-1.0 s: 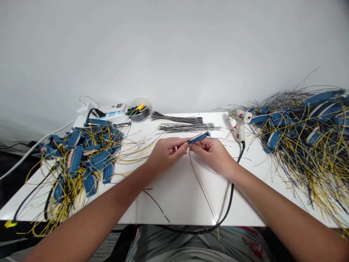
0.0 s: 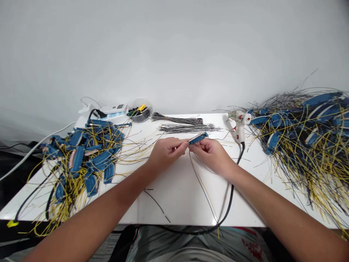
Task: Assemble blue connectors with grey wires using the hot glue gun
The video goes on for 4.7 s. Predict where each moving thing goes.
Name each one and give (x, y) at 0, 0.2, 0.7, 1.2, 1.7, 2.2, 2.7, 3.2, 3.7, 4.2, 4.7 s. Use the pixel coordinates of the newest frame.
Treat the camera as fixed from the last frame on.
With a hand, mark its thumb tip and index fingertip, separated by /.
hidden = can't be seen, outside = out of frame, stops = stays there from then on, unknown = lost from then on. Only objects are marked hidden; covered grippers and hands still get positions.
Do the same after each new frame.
left hand: (187, 144)/(187, 153) (187, 145)/(191, 146) (187, 146)/(191, 146) (187, 145)/(192, 144) (187, 146)/(193, 144) (186, 146)/(193, 144) (187, 146)/(193, 144) (188, 148)/(192, 147) (188, 149)/(191, 154) stops

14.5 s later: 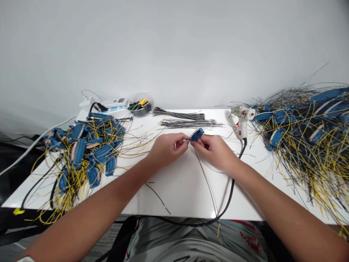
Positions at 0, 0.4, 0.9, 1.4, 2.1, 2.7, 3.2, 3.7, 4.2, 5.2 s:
blue connector with wires: (197, 135) (197, 134) (197, 133) (197, 134) (199, 135) (197, 132) (192, 130) (224, 146) (315, 97) hidden
left hand: (186, 143)/(190, 143) (188, 144)/(190, 143) (188, 143)/(188, 144) (187, 142)/(188, 144) (189, 143)/(190, 143) (190, 142)/(189, 143) (189, 133)/(187, 140) (186, 133)/(195, 146) (188, 135)/(193, 144) (196, 138)/(192, 145)
right hand: (193, 144)/(206, 150) (196, 143)/(205, 148) (194, 147)/(204, 150) (195, 146)/(206, 152) (195, 144)/(205, 153) (195, 144)/(205, 150) (196, 140)/(202, 148) (232, 147)/(225, 143) (305, 94)/(301, 90) (116, 154)/(116, 150)

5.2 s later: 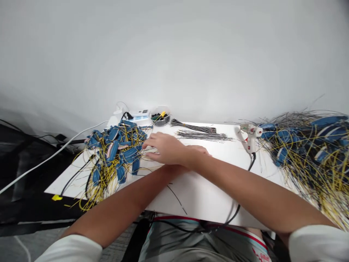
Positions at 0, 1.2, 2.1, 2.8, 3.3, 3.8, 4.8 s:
blue connector with wires: (136, 166) (157, 78) (219, 125) (225, 145) (222, 149) stops
blue connector with wires: (121, 173) (125, 108) (211, 149) (111, 135) hidden hidden hidden
left hand: (210, 147)/(207, 153) (219, 156)/(220, 155) (210, 146)/(207, 144) (123, 121)/(120, 123) (144, 166)/(117, 147) (127, 169)/(117, 148) (126, 199)/(118, 201)
right hand: (147, 154)/(145, 151) (140, 69)/(136, 69) (208, 117)/(202, 122) (217, 139)/(211, 142) (213, 144)/(208, 146) stops

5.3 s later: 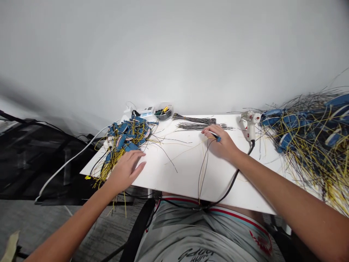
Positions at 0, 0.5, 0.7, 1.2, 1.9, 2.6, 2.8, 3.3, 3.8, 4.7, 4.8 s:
blue connector with wires: (215, 135) (214, 136) (215, 135) (230, 127) (215, 132) (216, 126) (214, 124) (221, 127) (221, 129) (214, 123) (215, 123)
left hand: (144, 164)/(146, 157) (164, 147)/(168, 142) (167, 138)/(168, 134) (206, 125)/(208, 140) (209, 138)/(207, 123) (218, 131)/(217, 136) (216, 127)/(218, 136) (219, 133)/(221, 144) (218, 129)/(214, 137) (211, 124)/(210, 131) (211, 124)/(209, 131)
right hand: (206, 132)/(203, 136) (206, 132)/(203, 136) (206, 131)/(203, 136) (222, 119)/(217, 125) (216, 135)/(215, 133) (223, 121)/(218, 124) (218, 125)/(215, 126) (221, 123)/(220, 129) (220, 124)/(221, 128) (225, 119)/(221, 130) (224, 119)/(220, 131)

